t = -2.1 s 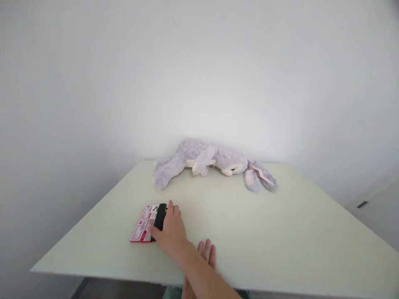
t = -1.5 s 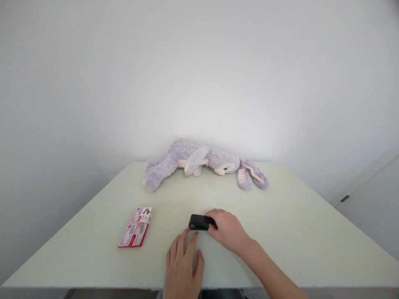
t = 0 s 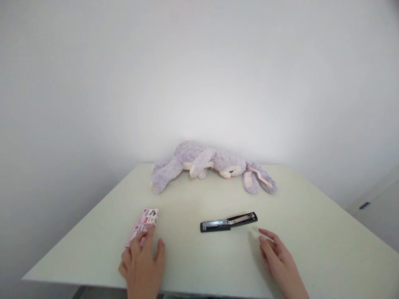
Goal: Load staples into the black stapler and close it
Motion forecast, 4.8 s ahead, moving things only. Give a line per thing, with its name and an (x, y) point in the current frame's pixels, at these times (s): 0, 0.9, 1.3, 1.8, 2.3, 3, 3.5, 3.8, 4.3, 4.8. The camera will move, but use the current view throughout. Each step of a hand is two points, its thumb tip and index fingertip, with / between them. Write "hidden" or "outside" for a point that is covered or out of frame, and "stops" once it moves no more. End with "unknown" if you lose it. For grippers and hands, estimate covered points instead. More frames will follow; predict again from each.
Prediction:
black stapler: (228, 223) (228, 223) (228, 223) (228, 223) (228, 223) (229, 224) (232, 230) (232, 231) (233, 231) (216, 231)
red and white staple box with gray picture: (143, 233) (230, 250) (216, 251) (216, 252) (230, 249) (219, 250) stops
strip of metal staples: hidden hidden hidden (219, 246) (217, 243) (215, 238) (215, 232) (216, 232) (216, 232) hidden
left hand: (158, 241)/(155, 228) (209, 258)/(214, 238) (209, 260)/(214, 236) (209, 261)/(214, 235) (211, 246)/(214, 240) (210, 236)/(210, 228) (212, 242)/(211, 233) stops
right hand: (261, 235)/(258, 231) (238, 245)/(244, 255) (226, 247)/(222, 252) (227, 246)/(225, 249) (241, 257)/(233, 243) (220, 243)/(216, 245) (217, 235)/(213, 234) (227, 237)/(226, 236) (248, 236)/(246, 235) (223, 236)/(221, 231)

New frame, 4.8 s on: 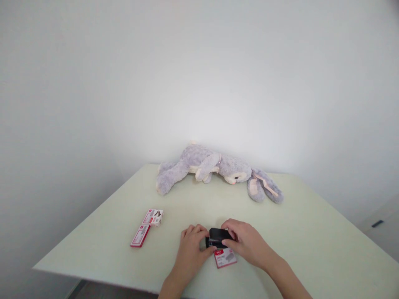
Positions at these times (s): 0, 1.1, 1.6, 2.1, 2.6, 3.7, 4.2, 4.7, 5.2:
black stapler: (220, 238) (240, 249) (240, 249) (233, 248) (230, 247) (228, 244) stops
red and white staple box with gray picture: (225, 257) (188, 250) (212, 254) (212, 252) (216, 253) (219, 252) (219, 252) hidden hidden
white staple box with pink border: (140, 235) (140, 235) (140, 235) (140, 235) (140, 235) (155, 246) (208, 247) (219, 252) (219, 253)
left hand: (216, 248)/(214, 240) (186, 263)/(198, 233) (211, 271)/(212, 229) (221, 263)/(221, 242) (213, 269)/(221, 240) (160, 246)/(159, 232) (205, 261)/(212, 235) (230, 282)/(225, 235) (148, 228)/(154, 212)
right hand: (227, 243)/(225, 237) (239, 248)/(241, 250) (238, 248)/(240, 251) (237, 250)/(234, 249) (234, 250)/(231, 253) (238, 250)/(235, 241) (237, 250)/(231, 247) (236, 252)/(231, 258) (237, 252)/(232, 251)

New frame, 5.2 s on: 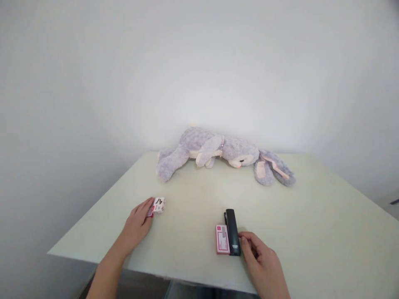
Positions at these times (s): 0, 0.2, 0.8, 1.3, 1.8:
white staple box with pink border: (151, 210) (151, 231) (222, 236) stops
small white box with black print: (159, 204) (159, 204) (159, 204) (160, 205) (216, 210)
left hand: (149, 215)/(154, 200) (154, 237)/(150, 219) (221, 251)/(230, 224) (160, 200)/(155, 198) (217, 207)/(217, 205)
right hand: (241, 238)/(237, 236) (241, 238)/(237, 236) (240, 239)/(237, 245) (230, 256)/(240, 222) (230, 253)/(235, 223)

